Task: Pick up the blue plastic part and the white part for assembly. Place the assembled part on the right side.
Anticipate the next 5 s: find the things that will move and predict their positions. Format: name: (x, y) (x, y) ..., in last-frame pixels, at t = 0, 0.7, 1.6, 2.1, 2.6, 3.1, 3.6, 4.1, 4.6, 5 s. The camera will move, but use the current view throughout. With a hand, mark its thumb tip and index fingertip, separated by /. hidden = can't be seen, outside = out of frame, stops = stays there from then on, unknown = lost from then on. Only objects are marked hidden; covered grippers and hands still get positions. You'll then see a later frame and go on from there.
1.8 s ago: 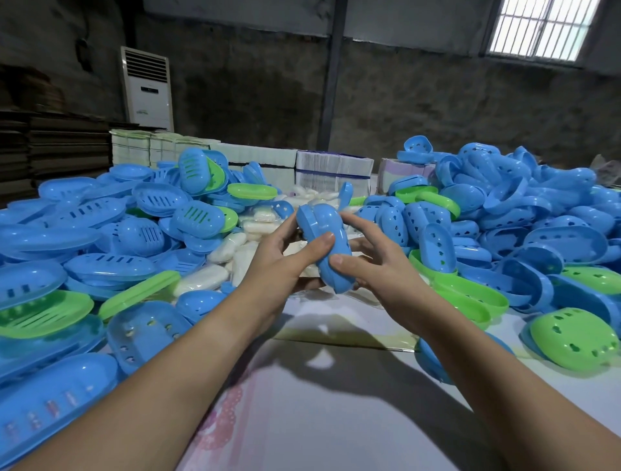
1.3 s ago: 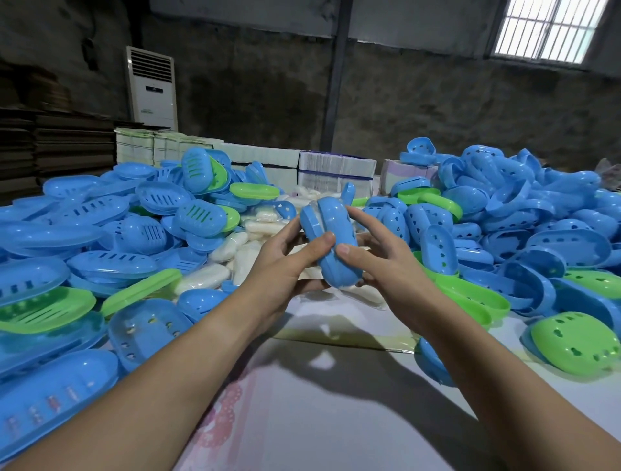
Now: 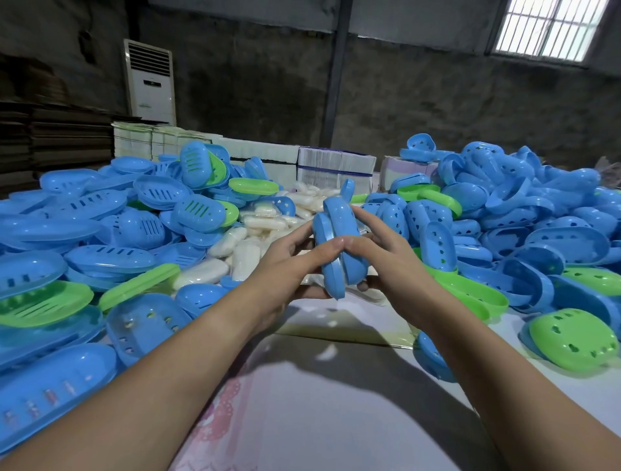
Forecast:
blue plastic soap box: (340, 246) (331, 247) (334, 242) (465, 246) hidden hidden hidden outside hidden hidden
left hand: (344, 239)/(344, 223) (335, 231)/(337, 220) (338, 240)/(339, 219) (323, 245)/(326, 234) unknown
right hand: (338, 241)/(339, 207) (331, 252)/(332, 212) (324, 262)/(333, 203) (458, 257)/(469, 217) unknown

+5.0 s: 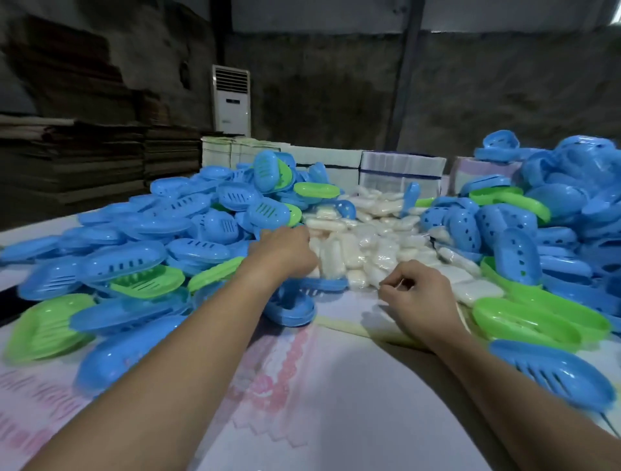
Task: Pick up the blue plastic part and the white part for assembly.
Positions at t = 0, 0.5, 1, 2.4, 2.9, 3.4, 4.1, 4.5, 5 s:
blue slotted soap tray: hidden hidden (237, 237) (339, 253) (372, 255) (373, 257) (364, 256) (366, 259) (362, 257)
white wrapped soap bar: hidden hidden hidden (393, 257) (373, 234) (369, 232) (368, 241) stops
blue perforated soap box lid: (517, 257) (517, 257) (517, 257) (517, 257) (517, 257) (517, 257) (517, 257) (512, 248) (448, 229)
left hand: (299, 254)/(303, 241) (226, 251)/(250, 246) (239, 253)/(252, 222) (315, 214)/(341, 233) (366, 219)/(375, 220) (365, 220)/(386, 225) (347, 215)/(378, 229) stops
right hand: (385, 292)/(385, 294) (376, 291)/(373, 291) (379, 292)/(372, 290) (380, 254)/(401, 243) (376, 246)/(374, 223) (377, 246)/(373, 223) (461, 260)/(466, 247) (484, 275)/(487, 280) (450, 251)/(452, 233)

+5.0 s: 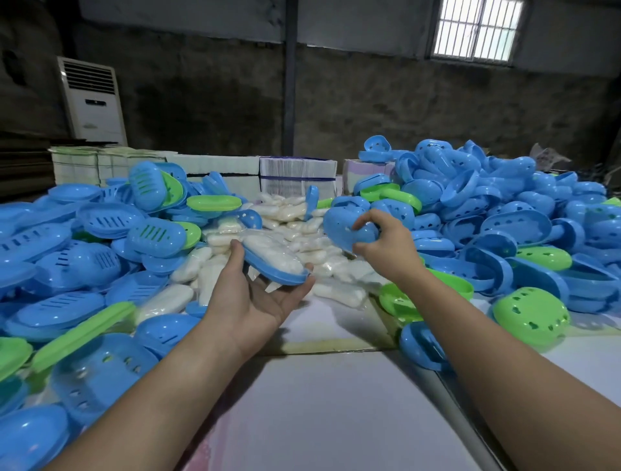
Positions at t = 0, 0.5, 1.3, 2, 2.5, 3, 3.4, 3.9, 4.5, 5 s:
blue slotted soap tray: (274, 270) (272, 277) (278, 270) (287, 268) (292, 266) (284, 250) (287, 244) (291, 249) (306, 274) (298, 267)
white wrapped soap bar: (275, 254) (266, 253) (278, 248) (289, 250) (294, 248) (286, 230) hidden hidden hidden hidden
blue perforated soap box lid: (349, 228) (307, 254) (311, 274) (326, 251) (325, 242) (311, 254) (313, 255) (314, 257) (321, 253) (314, 257)
left hand: (249, 229)/(285, 242) (247, 232)/(290, 244) (242, 226)/(291, 232) (270, 229)/(294, 235) (276, 233)/(282, 225) (289, 239)/(288, 224) (296, 243)/(290, 220) (295, 242)/(294, 222) (307, 248)/(304, 227) (295, 241)/(295, 223)
right hand: (354, 248)/(353, 231) (302, 264)/(305, 232) (308, 260)/(294, 251) (318, 244)/(315, 233) (318, 239)/(328, 209) (305, 252)/(316, 218) (308, 262)/(314, 220) (313, 261)/(313, 220) (315, 245)/(316, 218) (314, 249)/(310, 220)

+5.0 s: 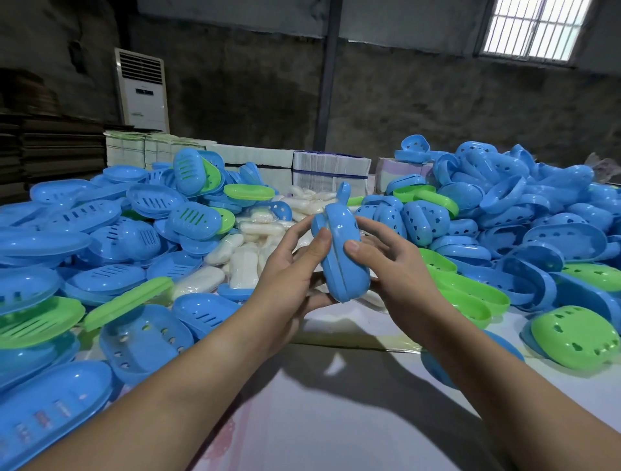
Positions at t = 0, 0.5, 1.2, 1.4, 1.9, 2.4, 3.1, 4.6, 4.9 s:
right hand: (347, 244)/(345, 215) (343, 244)/(347, 221) (341, 247)/(345, 232) (337, 247)/(346, 229) (339, 251)/(345, 222) (339, 251)/(348, 221) (341, 248)/(344, 226) (336, 244)/(340, 231) (336, 245)/(336, 235)

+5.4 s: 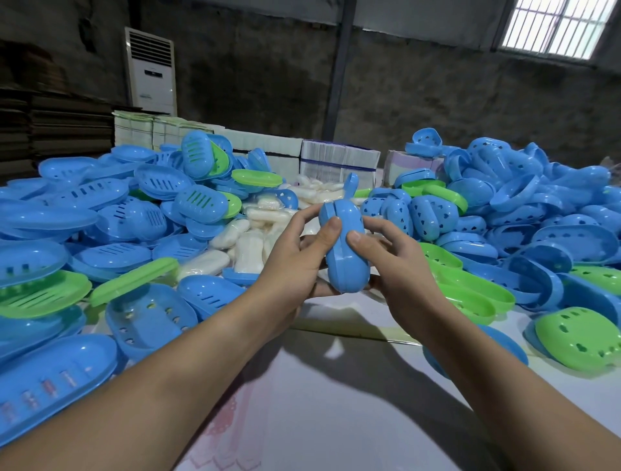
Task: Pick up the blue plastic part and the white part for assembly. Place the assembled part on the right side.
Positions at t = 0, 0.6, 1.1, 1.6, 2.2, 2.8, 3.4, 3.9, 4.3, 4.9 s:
blue slotted soap tray: (331, 250) (331, 246) (335, 249) (331, 245) (399, 249) hidden hidden hidden outside hidden
blue perforated soap box lid: (348, 246) (349, 243) (351, 246) (348, 246) (409, 242) hidden hidden hidden outside hidden
left hand: (340, 222)/(337, 207) (342, 222)/(335, 209) (345, 225)/(340, 209) (348, 225)/(345, 200) (310, 222)/(325, 225) unknown
right hand: (344, 235)/(347, 220) (348, 234)/(347, 215) (349, 241)/(349, 218) (330, 254)/(347, 222) (388, 252)/(408, 214) unknown

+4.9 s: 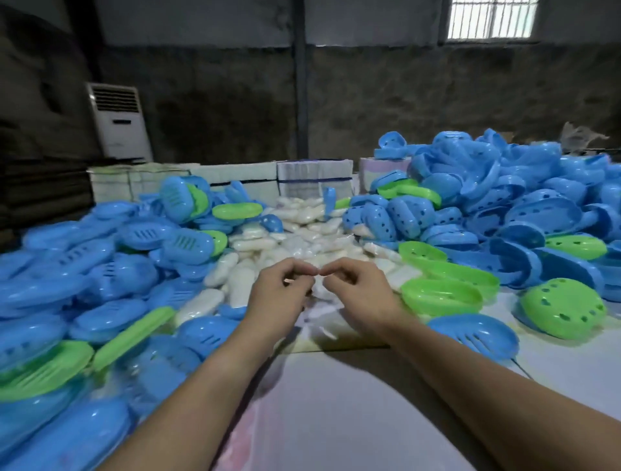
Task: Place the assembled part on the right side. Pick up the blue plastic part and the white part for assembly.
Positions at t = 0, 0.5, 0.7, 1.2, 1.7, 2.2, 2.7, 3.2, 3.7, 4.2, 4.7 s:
blue slotted soap tray: (175, 293) (176, 291) (176, 290) (177, 288) (206, 247) (279, 269) (271, 266) (274, 263) (321, 273) (332, 276) (328, 271)
white wrapped soap bar: hidden hidden hidden hidden hidden hidden hidden (341, 288) (348, 246) (327, 257) (329, 259)
left hand: (305, 279)/(318, 275) (206, 280)/(204, 262) (192, 291)/(189, 283) (199, 295)/(172, 285) (225, 261)/(183, 222) (277, 253)/(286, 250) (257, 250)/(291, 244) (254, 242)/(288, 247) (327, 257)/(326, 250) (331, 260)/(332, 245) (315, 251)/(345, 259)
right hand: (328, 282)/(319, 277) (317, 298)/(306, 296) (314, 302)/(302, 299) (314, 304)/(302, 303) (318, 301)/(307, 301) (345, 281)/(336, 267) (311, 304)/(315, 290) (329, 303)/(325, 279) (343, 246)/(346, 225) (328, 263)/(322, 245) (404, 246)/(392, 229)

